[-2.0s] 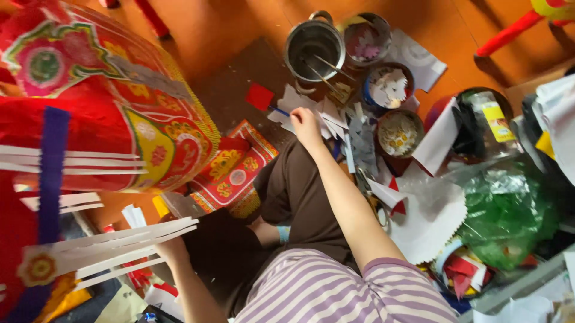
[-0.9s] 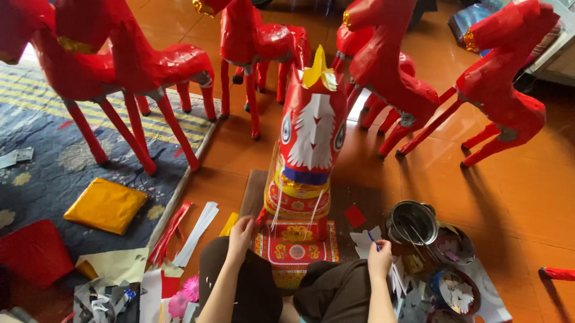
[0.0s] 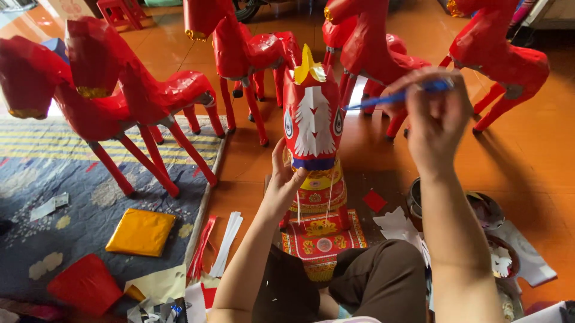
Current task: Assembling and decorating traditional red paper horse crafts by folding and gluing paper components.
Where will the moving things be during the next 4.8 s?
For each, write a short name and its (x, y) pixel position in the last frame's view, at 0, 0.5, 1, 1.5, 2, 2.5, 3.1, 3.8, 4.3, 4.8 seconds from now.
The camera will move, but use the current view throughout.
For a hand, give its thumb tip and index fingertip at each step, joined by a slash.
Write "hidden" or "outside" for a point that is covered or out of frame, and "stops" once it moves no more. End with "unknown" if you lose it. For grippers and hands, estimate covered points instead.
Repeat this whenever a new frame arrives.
blue pen: (397, 97) (371, 48) (365, 41) (364, 47) (354, 51) (272, 38) (261, 41) (270, 44) (282, 47) (329, 55)
left hand: (302, 169)/(286, 138) (308, 169)/(290, 135) (314, 167)/(297, 133) (312, 165)/(297, 133) (313, 165)/(292, 133) (309, 165)/(290, 132) (309, 163)/(290, 134) (310, 166)/(291, 137) (311, 171)/(289, 140) (307, 179)/(289, 142)
right hand: (414, 87)/(412, 90) (378, 21)/(380, 27) (367, 15)/(371, 25) (361, 23)/(368, 25) (350, 23)/(351, 34) (259, 48)/(279, 47) (252, 51)/(267, 43) (262, 63)/(275, 48) (270, 54)/(296, 59) unknown

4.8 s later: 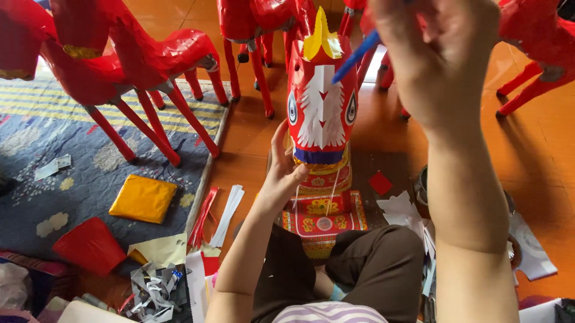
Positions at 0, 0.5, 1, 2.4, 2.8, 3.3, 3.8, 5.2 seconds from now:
blue pen: (336, 19) (398, 34) (385, 41) (450, 122) (398, 190) (395, 205) (397, 195) (397, 195)
left hand: (304, 165)/(289, 120) (308, 163)/(291, 123) (306, 162)/(291, 125) (267, 206)/(269, 204) (266, 211)/(266, 210) (259, 218)/(257, 217) (270, 208)/(267, 210) (263, 253)/(269, 245)

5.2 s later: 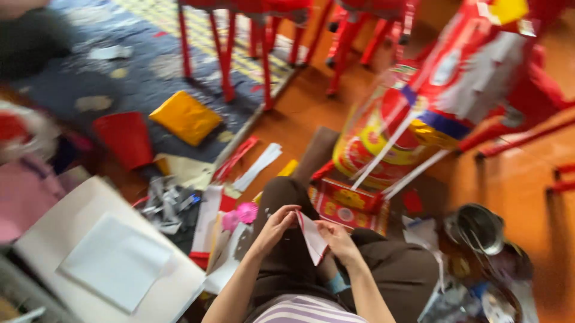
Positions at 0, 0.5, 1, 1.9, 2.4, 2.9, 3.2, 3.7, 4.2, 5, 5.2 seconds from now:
red paper triangle with white back: (312, 237) (287, 250) (291, 241) (310, 223) (292, 213) (298, 221) (298, 222) (301, 225) (301, 220) (312, 219) (312, 220)
second red paper triangle: hidden hidden hidden hidden hidden hidden hidden (284, 225) (287, 204) (225, 214) (241, 212)
left hand: (295, 214)/(300, 209) (273, 225)/(272, 225) (274, 220)/(273, 222) (303, 232)/(303, 212) (288, 217)/(284, 208) (297, 228)/(289, 220) (286, 223)/(288, 219) (288, 225)/(293, 220) (288, 220)/(290, 208) (217, 223)/(210, 213) (233, 219)/(224, 208)
right hand: (319, 227)/(312, 226) (301, 238)/(289, 243) (305, 246)/(304, 255) (315, 224)/(319, 235) (306, 235)/(304, 229) (322, 226)/(323, 224) (321, 224)/(322, 224) (321, 224)/(320, 222) (322, 224)/(321, 221) (335, 221)/(336, 219) (335, 222)/(336, 221)

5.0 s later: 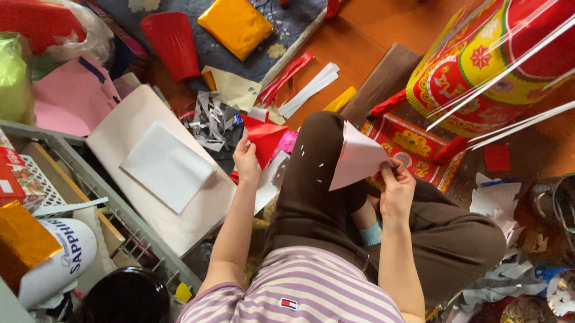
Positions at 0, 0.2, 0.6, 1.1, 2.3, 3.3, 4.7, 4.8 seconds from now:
red paper triangle with white back: (355, 157) (355, 159) (347, 159) (353, 163) (359, 164) (349, 167) (345, 195) (339, 198)
second red paper triangle: (262, 137) (280, 138) stops
left hand: (253, 146)/(248, 135) (270, 144)/(263, 132) (327, 156)/(336, 148) (350, 166)/(343, 167) (356, 162)/(351, 165) (343, 166)/(337, 169) (349, 178)/(354, 177) (355, 184)/(358, 183)
right hand: (382, 163)/(384, 162) (381, 165)/(383, 164) (374, 166)/(380, 161) (380, 169)/(384, 165) (389, 167)/(388, 167) (382, 176)/(380, 173) (378, 185)/(372, 184) (372, 188)/(365, 186)

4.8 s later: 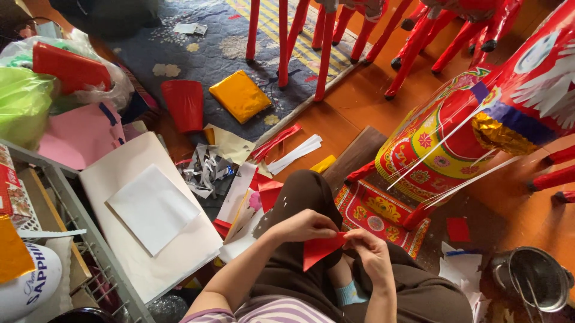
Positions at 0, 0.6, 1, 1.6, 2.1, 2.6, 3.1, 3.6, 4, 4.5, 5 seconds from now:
red paper triangle with white back: (321, 249) (313, 228) (319, 245) (320, 246) (317, 245) (333, 244) (344, 244) (336, 240) (347, 242) (333, 231) (334, 229)
left hand: (335, 234)/(338, 234) (321, 210)/(324, 211) (327, 227)/(329, 228) (328, 231)/(332, 228) (330, 226)/(330, 229) (338, 229)/(338, 230) (332, 233)/(335, 233) (340, 223)/(338, 225) (334, 231)/(335, 234) (327, 216)/(328, 220) (328, 211)/(326, 216)
right hand: (350, 241)/(345, 239) (353, 224)/(346, 218) (336, 224)/(336, 220) (338, 223)/(336, 224) (365, 220)/(365, 226) (350, 219)/(350, 223) (358, 220)/(359, 228) (352, 218)/(352, 227) (364, 219)/(363, 225) (358, 221)/(361, 227) (359, 222)/(362, 226)

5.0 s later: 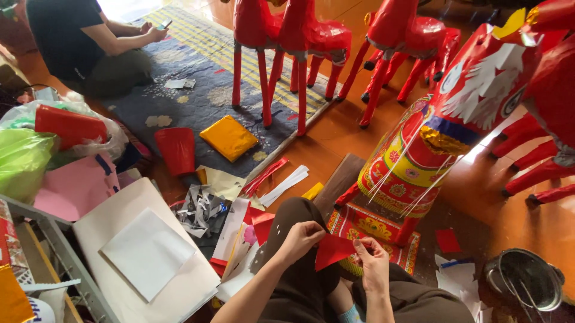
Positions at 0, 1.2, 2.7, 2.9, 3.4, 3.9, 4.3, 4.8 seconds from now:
red paper triangle with white back: (332, 250) (329, 244) (323, 260) (325, 263) (329, 264) (331, 268) stops
left hand: (324, 232)/(324, 238) (330, 244)/(336, 240) (335, 247)/(334, 255) (338, 250)/(336, 259) (339, 256)/(338, 263) (340, 257)/(339, 268) (340, 252)/(339, 265) (344, 253)/(344, 263)
right hand: (355, 240)/(359, 245) (347, 247)/(350, 248) (344, 243)/(338, 238) (340, 242)/(338, 243) (344, 241)/(340, 240) (345, 240)/(345, 241) (346, 239)/(347, 240) (348, 238)/(350, 242)

